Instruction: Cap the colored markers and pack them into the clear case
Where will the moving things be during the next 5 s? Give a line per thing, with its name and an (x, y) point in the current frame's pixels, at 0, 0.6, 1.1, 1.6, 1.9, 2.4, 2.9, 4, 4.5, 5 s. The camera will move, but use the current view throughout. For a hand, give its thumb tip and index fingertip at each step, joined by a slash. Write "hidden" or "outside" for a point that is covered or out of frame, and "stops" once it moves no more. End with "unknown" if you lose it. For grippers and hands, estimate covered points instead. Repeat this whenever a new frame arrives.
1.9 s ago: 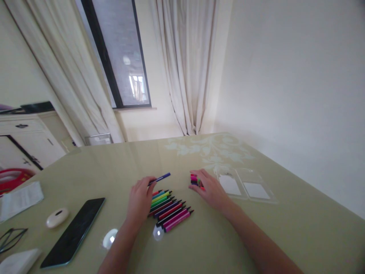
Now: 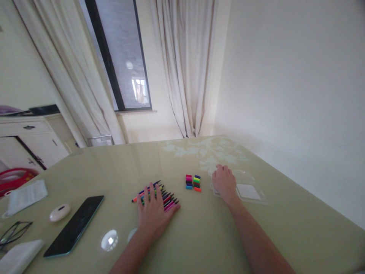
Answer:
clear plastic case: (237, 187) (226, 182) (222, 185) stops
dark blue marker: (148, 187) (149, 180) stops
pink marker: (171, 205) (167, 199) (168, 199) (168, 199) (168, 199) (164, 200) (167, 189) (167, 191) (179, 212) (174, 213)
pink cap: (189, 180) (189, 180) (189, 180) (189, 180) (189, 180) (182, 179) (182, 181) (177, 187) (189, 208) (188, 207)
magenta marker: (169, 203) hidden hidden (163, 198) stops
orange marker: (140, 196) (143, 186) (143, 183) (146, 182) stops
left hand: (177, 204)/(158, 186) (172, 197)/(157, 178) (165, 189)/(157, 176) (162, 189)/(161, 187) (169, 197)/(164, 201) (166, 199)/(162, 201) (168, 190)/(167, 192) (170, 190)/(172, 191) (181, 214)/(181, 214) (163, 195)/(164, 198)
right hand: (217, 172)/(216, 169) (205, 177)/(203, 179) (199, 177)/(195, 175) (199, 175)/(195, 174) (194, 181)/(189, 178) (184, 182)/(181, 178) (181, 181)/(181, 182) (178, 188)/(177, 189) (194, 180)/(190, 176) (188, 183)/(184, 179)

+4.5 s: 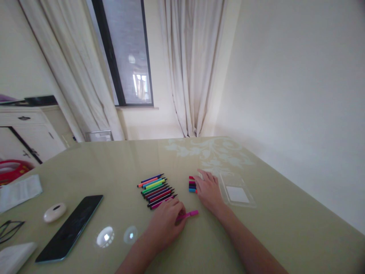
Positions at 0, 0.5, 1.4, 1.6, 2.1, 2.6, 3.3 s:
pink marker: (184, 217) (185, 229) stops
pink cap: (194, 213) (201, 222) stops
magenta marker: (161, 203) (169, 199) (172, 192) (173, 192) (175, 195) (177, 204) (185, 224)
magenta cap: (192, 183) (186, 183) (188, 183) (187, 184) (184, 190) (188, 198) (200, 217)
left hand: (184, 217)/(184, 218) (166, 197)/(166, 200) (171, 192)/(171, 193) (171, 193)/(172, 193) (173, 196)/(177, 194) (178, 203)/(179, 204) (184, 209)/(183, 210)
right hand: (198, 182)/(193, 178) (192, 185)/(187, 181) (187, 185)/(185, 184) (187, 186)/(185, 185) (184, 190)/(183, 190) (192, 180)/(188, 182) (191, 192)/(191, 191)

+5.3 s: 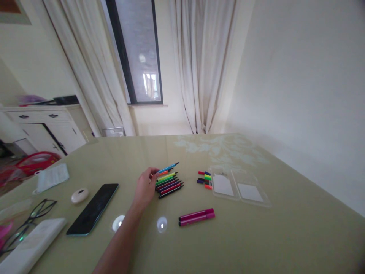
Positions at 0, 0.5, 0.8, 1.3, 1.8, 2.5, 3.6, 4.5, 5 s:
light blue marker: (166, 169) (167, 169) (169, 169) (177, 169) (182, 173) (187, 179) (193, 209) stops
light blue cap: hidden hidden hidden (200, 180) (204, 176) (201, 178) (207, 206) stops
dark purple marker: (169, 186) (169, 186) (169, 186) hidden hidden hidden hidden (171, 184) (178, 182)
left hand: (158, 172)/(159, 171) (159, 172)/(160, 172) (161, 172)/(162, 172) (167, 172)/(168, 172) (171, 176)/(172, 173) (177, 181)/(178, 178) (189, 199)/(187, 205) (165, 184)/(165, 186) (173, 182)/(174, 182)

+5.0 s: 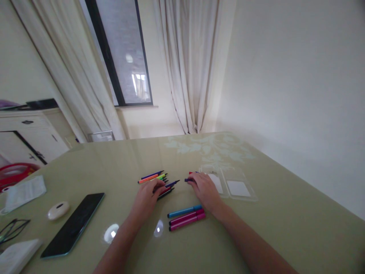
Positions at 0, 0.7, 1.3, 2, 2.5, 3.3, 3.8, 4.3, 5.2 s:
dark purple marker: (169, 185) (177, 187) (178, 189) (183, 209) (181, 209) (181, 209) (181, 209) (181, 209) hidden
dark purple cap: (188, 180) (186, 184) (185, 186) (196, 202) (195, 202) (195, 202) (195, 202) (195, 202) hidden
black marker: (165, 194) hidden hidden hidden (165, 194) (172, 191) (172, 190) (174, 191) (182, 205)
black cap: hidden hidden hidden (190, 180) (191, 184) (189, 181) (186, 184) (183, 188) (193, 200)
left hand: (164, 186)/(165, 185) (170, 189)/(173, 187) (173, 191)/(176, 189) (178, 199)/(178, 202) (166, 193)/(164, 195) (170, 193)/(171, 193) (173, 191)/(174, 188) (175, 191)/(178, 191) (186, 207)/(188, 204)
right hand: (188, 181)/(187, 181) (186, 185)/(184, 185) (187, 183)/(186, 186) (193, 184)/(189, 181) (192, 185)/(190, 185) (189, 181)/(186, 182) (186, 185)/(183, 184) (185, 187)/(181, 187) (203, 177)/(204, 175)

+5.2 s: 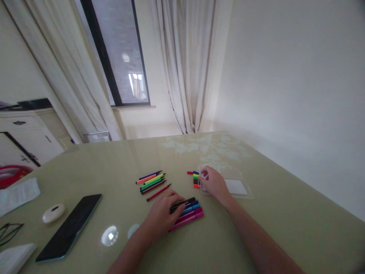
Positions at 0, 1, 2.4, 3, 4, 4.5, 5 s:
clear plastic case: (225, 180) (242, 183) (234, 182) stops
orange marker: (147, 180) (147, 180) (147, 180) (169, 179) (175, 189) (184, 203) (179, 206)
orange cap: (197, 186) (197, 186) (191, 184) (192, 176) (186, 186) (193, 199) (192, 199)
left hand: (184, 206)/(187, 203) (195, 227)/(193, 206) (139, 181)/(140, 182) (161, 180)/(161, 179) (173, 190)/(173, 190) (178, 204)/(177, 205) (145, 185)/(147, 187)
right hand: (201, 177)/(202, 174) (220, 173)/(217, 170) (190, 184)/(191, 185) (191, 177)/(189, 176) (189, 179)/(187, 182) (197, 183)/(197, 184) (197, 185)/(196, 185)

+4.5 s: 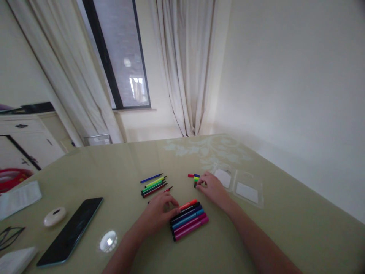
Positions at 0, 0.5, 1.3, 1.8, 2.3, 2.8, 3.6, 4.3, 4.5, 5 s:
dark green marker: (153, 188) (155, 186) (161, 182) (173, 187) (177, 191) (181, 196) (176, 205) stops
dark green cap: (196, 185) (195, 187) (190, 180) (189, 182) (187, 187) (192, 189) (189, 199) stops
bright green marker: (153, 186) (153, 186) (153, 186) (153, 186) (153, 186) (153, 186) (153, 185) (172, 184) (174, 184) (176, 184)
bright green cap: (196, 180) (196, 180) hidden hidden hidden hidden (199, 181) (190, 181) (189, 182) (188, 183)
left hand: (179, 207)/(178, 208) (145, 188)/(148, 190) (153, 186)/(154, 187) (166, 190)/(169, 188) (170, 191)/(174, 189) (177, 198)/(179, 200) (144, 187)/(145, 188) (162, 187)/(162, 186) (164, 188)/(164, 188) (167, 187)/(168, 186)
right hand: (198, 185)/(197, 186) (197, 187)/(196, 188) (192, 181)/(191, 180) (190, 183)/(188, 181) (188, 186)/(187, 186) (192, 178)/(190, 179) (203, 180)/(201, 181) (190, 183)/(192, 182) (188, 184)/(191, 183) (189, 183)/(187, 181)

